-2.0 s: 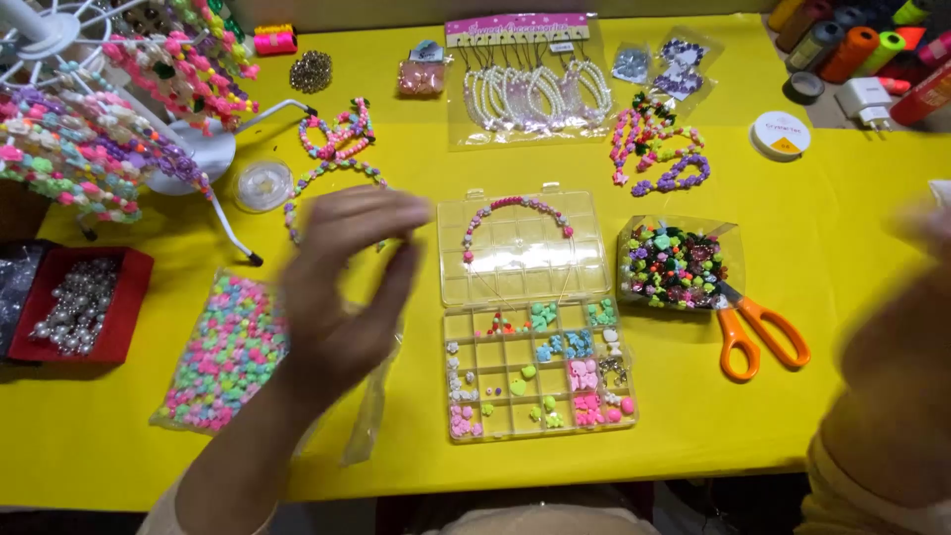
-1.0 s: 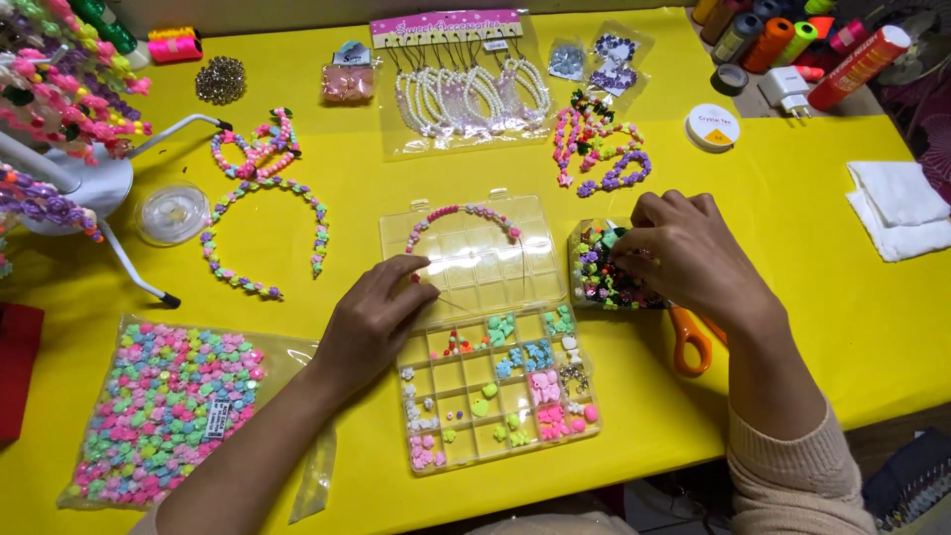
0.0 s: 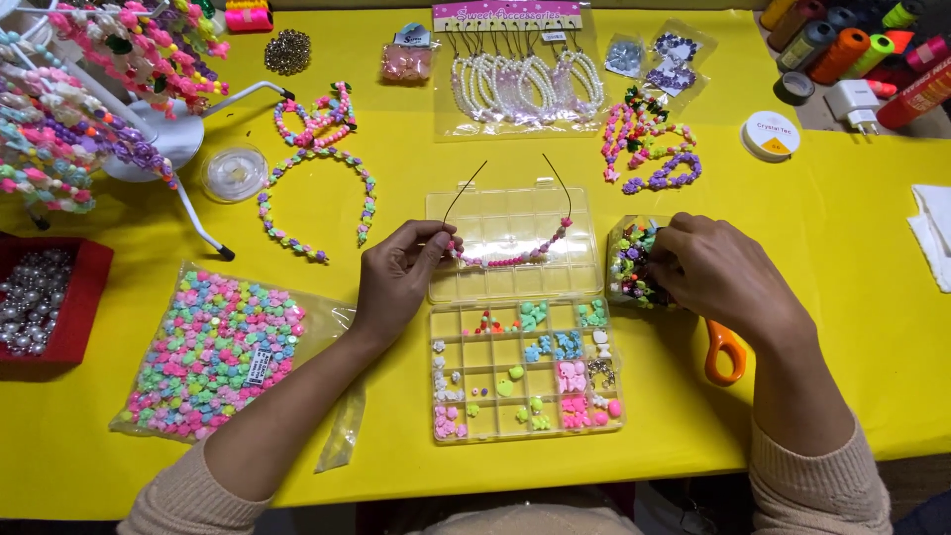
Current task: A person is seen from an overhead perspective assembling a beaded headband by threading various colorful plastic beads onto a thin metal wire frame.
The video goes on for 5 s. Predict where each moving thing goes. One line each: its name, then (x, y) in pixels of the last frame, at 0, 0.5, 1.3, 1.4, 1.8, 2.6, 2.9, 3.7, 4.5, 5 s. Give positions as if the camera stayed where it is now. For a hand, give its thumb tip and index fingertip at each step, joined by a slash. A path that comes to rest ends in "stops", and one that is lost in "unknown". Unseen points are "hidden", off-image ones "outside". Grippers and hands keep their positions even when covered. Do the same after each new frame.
pink beaded wire headband: (508, 262) (514, 278) (531, 292) (533, 293) (533, 292) (532, 291) (532, 292) (528, 292) (522, 287) (511, 289)
left hand: (447, 242)/(453, 234) (453, 252)/(459, 243) (476, 287)/(478, 270) (476, 288)/(478, 270) (477, 289)/(479, 271) (475, 286)/(484, 269) (475, 285)/(484, 267) (477, 280)/(485, 266) (457, 262)/(461, 249) (450, 257)/(461, 247)
right hand: (655, 269)/(667, 262) (661, 223)/(658, 215) (572, 210)/(571, 191) (568, 212)/(567, 193) (569, 197)/(563, 188) (555, 208)/(548, 194) (548, 217)/(540, 203) (546, 217)/(538, 218) (719, 258)/(704, 249) (710, 257)/(719, 260)

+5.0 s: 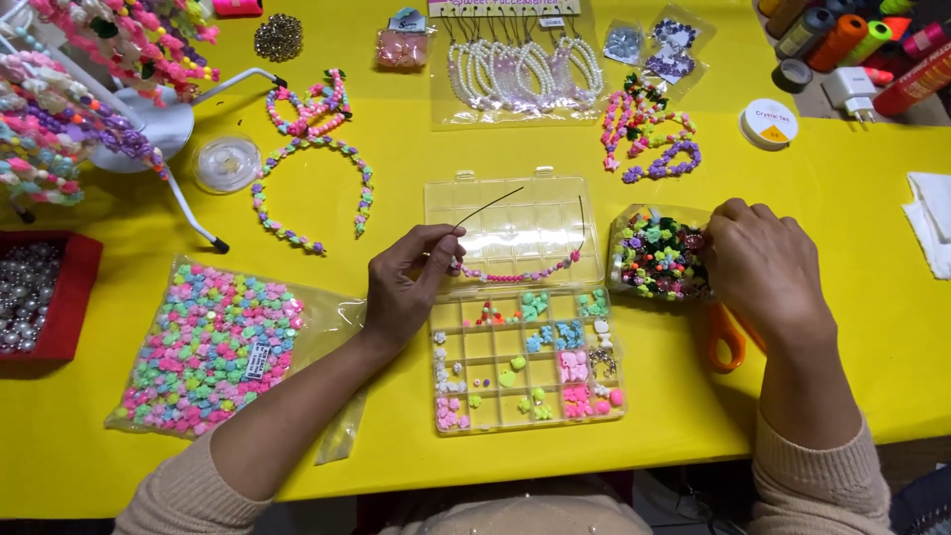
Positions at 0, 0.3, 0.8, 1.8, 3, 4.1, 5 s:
pink beaded wire headband: (514, 278) (512, 279) (514, 282) (511, 284) (517, 285) (520, 286) (514, 233)
right hand: (710, 244)/(719, 247) (730, 254)/(723, 258) (718, 243)/(709, 245) (705, 264)/(698, 263) (593, 175)/(582, 157) (584, 195)/(569, 175) (580, 233)/(567, 213)

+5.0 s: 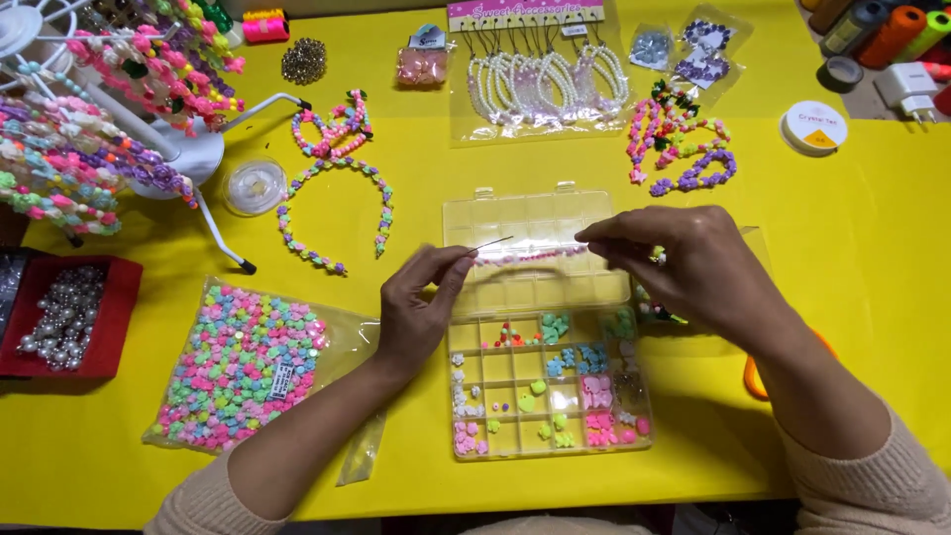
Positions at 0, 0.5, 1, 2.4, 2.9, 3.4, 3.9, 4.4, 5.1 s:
pink beaded wire headband: (529, 257) (520, 189) (521, 184) (526, 216) (526, 221) (526, 224) (530, 220) (534, 213) (530, 222)
left hand: (467, 267)/(473, 257) (459, 266)/(459, 261) (462, 271)/(453, 256) (473, 286)/(477, 280) (487, 327)/(500, 324) (494, 311)/(502, 310) (497, 308)/(507, 306) (489, 312)/(503, 298) (490, 313)/(500, 298)
right hand: (598, 257)/(584, 236) (581, 285)/(589, 268) (588, 277)/(593, 253) (583, 304)/(584, 298) (619, 272)/(606, 272) (605, 287)/(595, 281) (616, 287)/(592, 282) (669, 243)/(669, 222) (802, 162)/(799, 155)

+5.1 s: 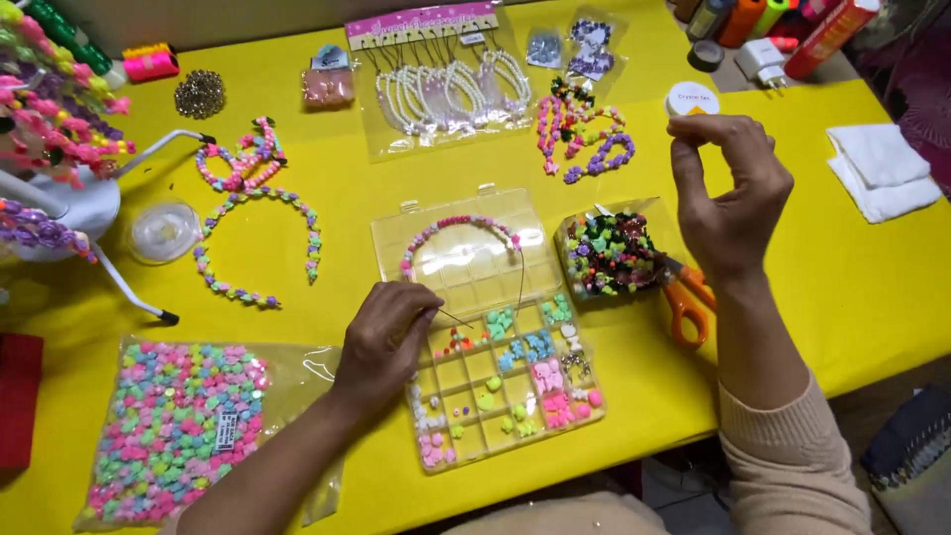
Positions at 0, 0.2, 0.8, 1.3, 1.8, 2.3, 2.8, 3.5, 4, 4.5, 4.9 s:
left hand: (433, 314)/(440, 298) (436, 315)/(443, 297) (438, 313)/(443, 298) (444, 311)/(443, 300) (444, 316)/(450, 310) (443, 312)/(449, 309) (443, 314)/(451, 311) (444, 319)/(456, 309) (443, 317)/(453, 311) (439, 312)/(446, 302) (415, 292)/(422, 266)
right hand: (680, 130)/(676, 124) (664, 201)/(664, 196) (654, 224)/(643, 211) (651, 201)/(650, 200) (496, 311)/(483, 304) (496, 318)/(487, 307) (494, 316)/(481, 307) (493, 322)/(476, 322) (488, 320)/(464, 311) (485, 323)/(481, 328) (617, 272)/(611, 259)

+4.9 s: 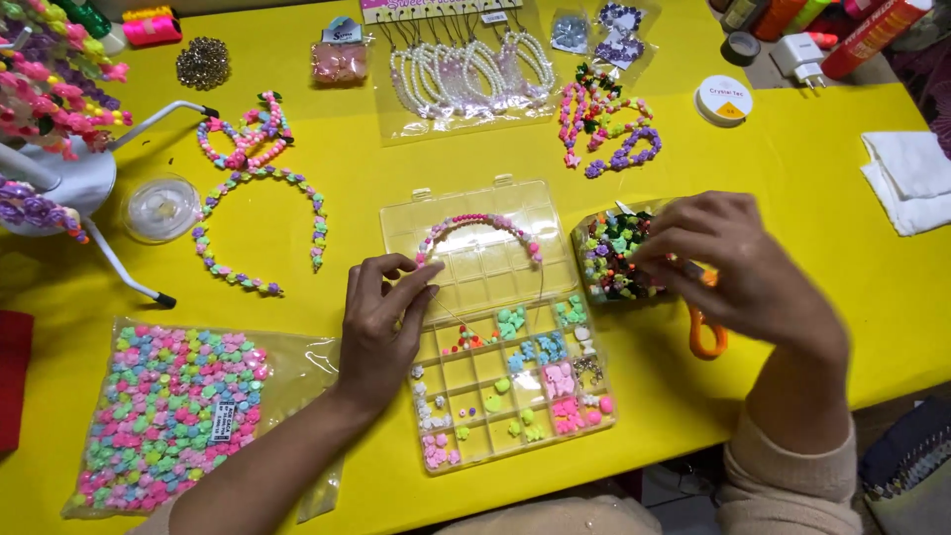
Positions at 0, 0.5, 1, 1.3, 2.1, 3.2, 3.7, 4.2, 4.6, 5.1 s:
pink beaded wire headband: (471, 218) (473, 213) (474, 217) (474, 217) (473, 219) (491, 210) (494, 212) (494, 212) (474, 215) (486, 252)
left hand: (428, 289)/(437, 263) (424, 291)/(430, 261) (403, 295)/(419, 274) (403, 285)/(412, 271) (486, 340)/(491, 324) (463, 312)/(475, 306) (471, 320)/(477, 313) (479, 325)/(480, 314) (487, 350)/(482, 317) (441, 293)/(459, 268)
right hand: (644, 280)/(637, 265) (659, 289)/(664, 280) (653, 286)/(660, 274) (660, 270)/(668, 267) (544, 317)/(533, 320) (514, 316)/(503, 316) (511, 316)/(501, 317) (509, 319)/(499, 318) (515, 325)/(486, 312) (539, 317)/(522, 297)

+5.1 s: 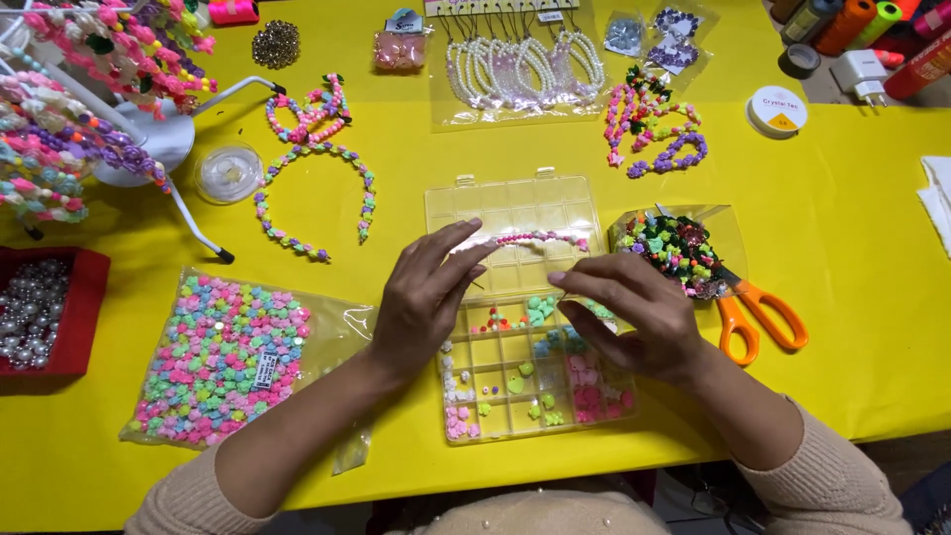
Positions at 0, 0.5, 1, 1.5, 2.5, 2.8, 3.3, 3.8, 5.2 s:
pink beaded wire headband: (523, 236) (511, 287) (516, 289) (521, 287) (510, 207) stops
left hand: (477, 270)/(496, 247) (457, 231)/(465, 222) (453, 233)/(461, 222) (451, 233)/(461, 225) (445, 235)/(447, 224) (462, 275)/(469, 277) (448, 250)/(468, 242) (444, 236)/(457, 229) (483, 320)/(497, 316)
right hand: (569, 301)/(555, 279) (569, 225)/(559, 213) (579, 216)/(568, 210) (579, 206)/(572, 201) (579, 202)/(571, 204) (598, 269)/(581, 273) (698, 177)/(705, 169) (694, 258)/(694, 253) (619, 249)/(622, 246)

